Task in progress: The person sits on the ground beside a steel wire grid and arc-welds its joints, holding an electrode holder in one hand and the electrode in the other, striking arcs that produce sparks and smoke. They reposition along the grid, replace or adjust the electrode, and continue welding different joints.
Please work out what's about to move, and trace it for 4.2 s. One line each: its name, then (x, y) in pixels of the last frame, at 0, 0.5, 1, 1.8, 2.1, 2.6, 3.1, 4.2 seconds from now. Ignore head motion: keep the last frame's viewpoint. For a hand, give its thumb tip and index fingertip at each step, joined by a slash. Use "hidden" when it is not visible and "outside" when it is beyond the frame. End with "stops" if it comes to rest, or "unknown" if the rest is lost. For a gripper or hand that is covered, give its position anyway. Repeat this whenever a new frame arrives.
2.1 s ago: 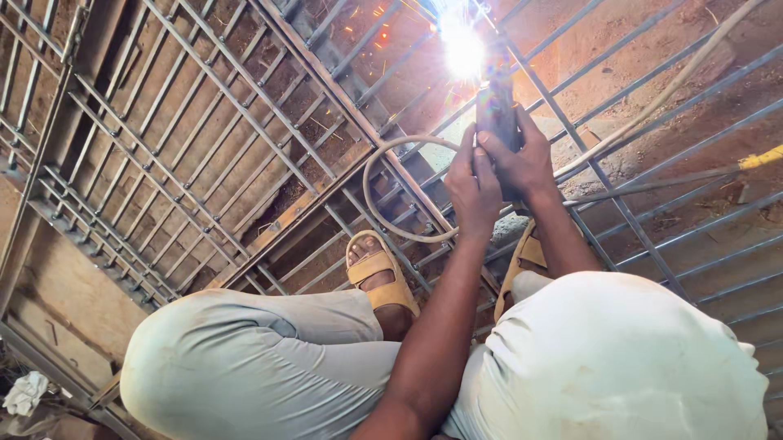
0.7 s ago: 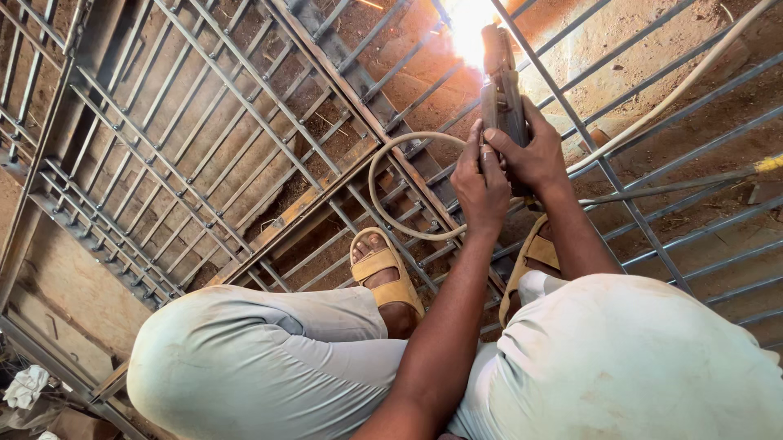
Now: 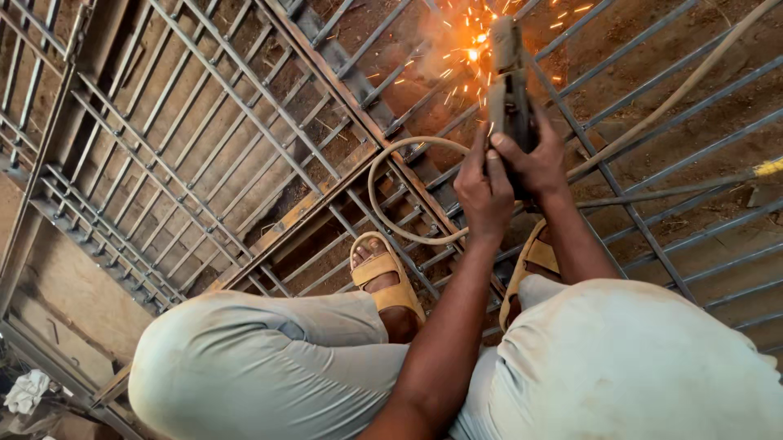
electrode holder: (510, 100) (547, 77) (541, 82) (536, 76) (534, 72) (535, 67) (621, 17) outside
welding cable with yellow tape: (767, 167) (767, 167) (767, 167) (767, 167) (767, 167) (767, 167) outside outside
left hand: (493, 146)/(485, 123) (526, 115)/(517, 89) (520, 124)/(509, 98) (508, 130)/(503, 107) (507, 129)/(500, 107) (510, 134)/(504, 113) (616, 116)/(613, 94) (373, 107)/(385, 104)
right hand: (497, 136)/(521, 91) (529, 103)/(547, 66) (521, 109)/(540, 72) (508, 119)/(553, 59) (510, 120)/(551, 64) (514, 124)/(565, 61) (598, 66)/(640, 4) outside

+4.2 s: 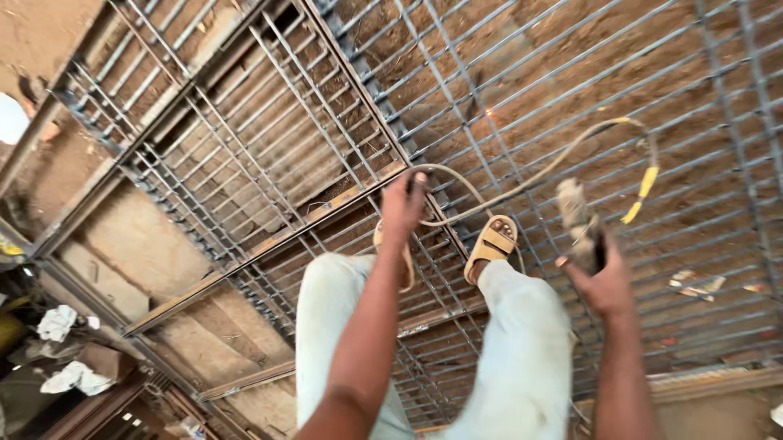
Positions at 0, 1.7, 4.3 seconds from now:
electrode holder: (581, 229) (415, 173) (466, 230)
welding cable with yellow tape: (647, 183) (523, 150) (539, 194)
left hand: (423, 174)/(425, 169) outside outside
right hand: (559, 259)/(588, 226) (387, 183)/(432, 164) (439, 238)/(458, 224)

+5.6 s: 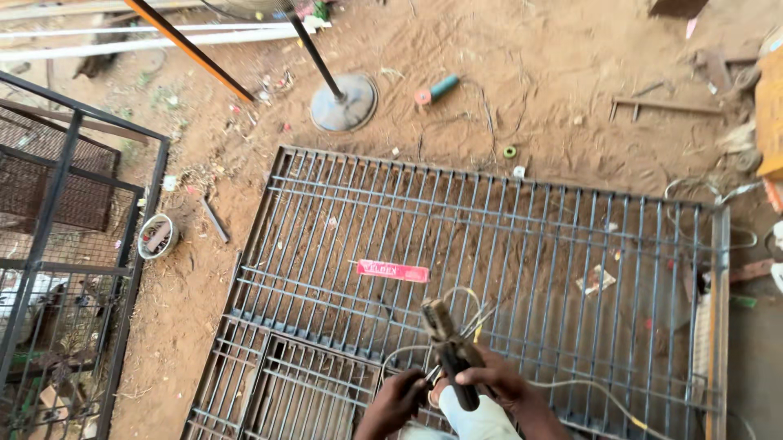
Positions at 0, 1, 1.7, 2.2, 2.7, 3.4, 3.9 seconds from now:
electrode holder: (451, 352) (532, 422) (556, 362) (563, 351) (563, 365) (529, 366) (490, 314)
welding electrode rod: (471, 325) outside outside outside outside outside (452, 310)
welding cable with yellow tape: (477, 328) outside (598, 419) (594, 394) (593, 404) (561, 405) (479, 340)
left hand: (423, 386)/(424, 392) outside outside outside outside outside (498, 439)/(486, 427)
right hand: (463, 377)/(445, 356) (559, 427)/(514, 419) (588, 385)/(552, 370) (587, 371)/(550, 339) (587, 382)/(556, 358) (533, 381)/(532, 370) (502, 343)/(495, 314)

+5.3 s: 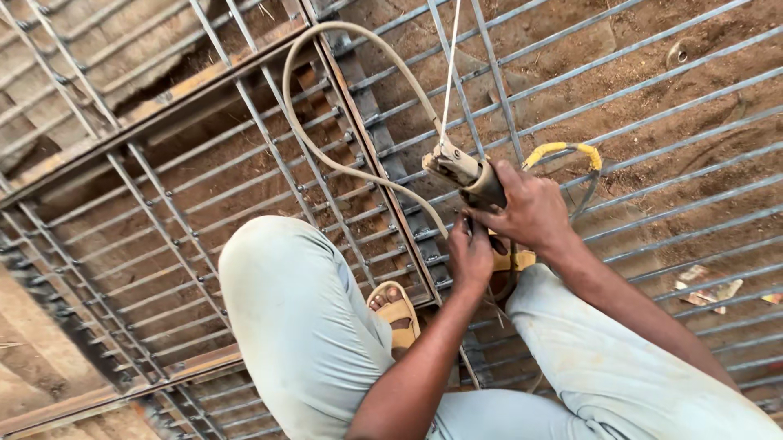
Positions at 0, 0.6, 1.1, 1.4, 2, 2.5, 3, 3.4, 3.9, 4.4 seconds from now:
electrode holder: (473, 178) (468, 168) (470, 163) (471, 163) (467, 163) (464, 162) (464, 162) (464, 164) (465, 165) (449, 183)
welding electrode rod: (453, 61) (447, 82) (452, 68) (452, 68) (448, 68) (448, 66) (447, 67) (450, 65) (450, 68) (422, 81)
left hand: (478, 214)/(489, 213) (472, 209)/(477, 211) (474, 208)/(473, 195) (474, 207)/(474, 197) (471, 208)/(472, 199) (471, 208)/(471, 196) (468, 205)/(472, 195) (469, 205)/(473, 195) (470, 210)/(470, 198) (464, 218)/(466, 209)
right hand: (467, 210)/(493, 165) (460, 201)/(485, 154) (461, 195)/(484, 150) (462, 196)/(486, 153) (459, 198)/(482, 154) (456, 196)/(479, 151) (457, 196)/(481, 151) (457, 198)/(482, 156) (456, 200)/(483, 159) (449, 214)/(467, 172)

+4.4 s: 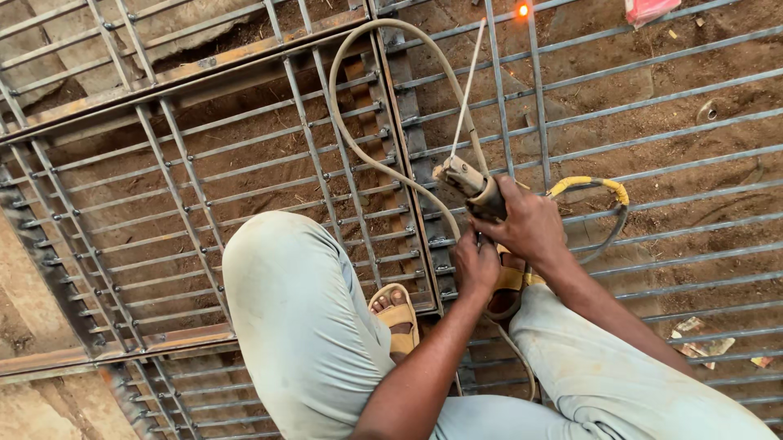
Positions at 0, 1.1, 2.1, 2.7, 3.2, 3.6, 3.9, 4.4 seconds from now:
electrode holder: (476, 191) (474, 187) (470, 188) (471, 184) (498, 181) (620, 207) (639, 217) (619, 205)
welding electrode rod: (469, 88) (467, 91) (465, 95) (464, 94) (483, 83) (568, 100) (600, 114) (582, 109)
welding cable with yellow tape: (591, 182) (593, 184) (590, 189) (591, 187) (589, 186) (576, 189) stops
left hand: (483, 228)/(485, 220) (480, 227)/(486, 215) (475, 230)/(485, 216) (475, 231)/(483, 212) (484, 226)/(485, 209) (582, 269)/(582, 221) (587, 280)/(608, 236) (569, 268)/(593, 224)
right hand: (471, 221)/(496, 183) (468, 218)/(492, 180) (464, 219)/(490, 182) (463, 217)/(490, 180) (477, 214)/(512, 173) (588, 229)/(607, 194) (616, 228)/(623, 199) (597, 213)/(607, 186)

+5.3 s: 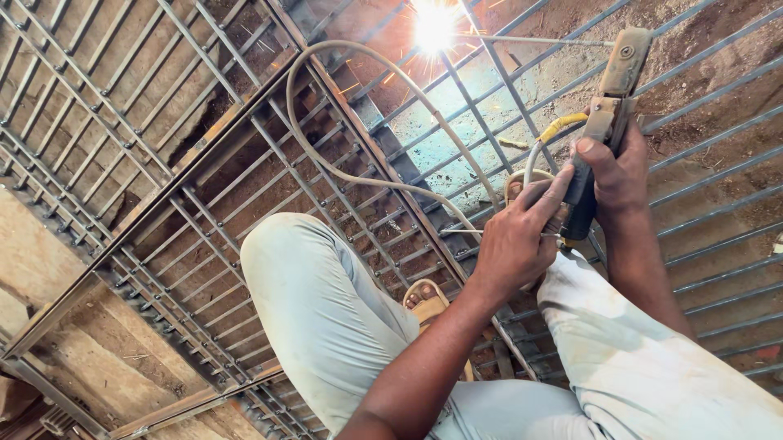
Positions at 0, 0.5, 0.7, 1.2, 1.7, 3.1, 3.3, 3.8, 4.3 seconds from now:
electrode holder: (603, 128) (609, 117) (609, 118) (611, 116) (606, 117) (639, 103) stops
welding electrode rod: (530, 39) (530, 32) (530, 33) (531, 34) (529, 34) (571, 8) stops
welding electrode rod: (480, 232) (482, 229) (482, 229) (482, 229) (479, 228) (491, 222) stops
left hand: (550, 227)/(571, 165) (566, 223)/(584, 167) (563, 227)/(580, 171) (567, 222)/(582, 166) (560, 224)/(578, 165) (570, 219)/(600, 167) (576, 216)/(602, 166) (565, 219)/(597, 167) (566, 217)/(596, 166)
right hand: (585, 143)/(594, 109) (598, 127)/(597, 96) (596, 126)/(595, 100) (596, 126)/(596, 100) (591, 127)/(595, 98) (620, 114)/(622, 88) (621, 117)/(622, 90) (617, 114)/(621, 84) (614, 114)/(620, 87)

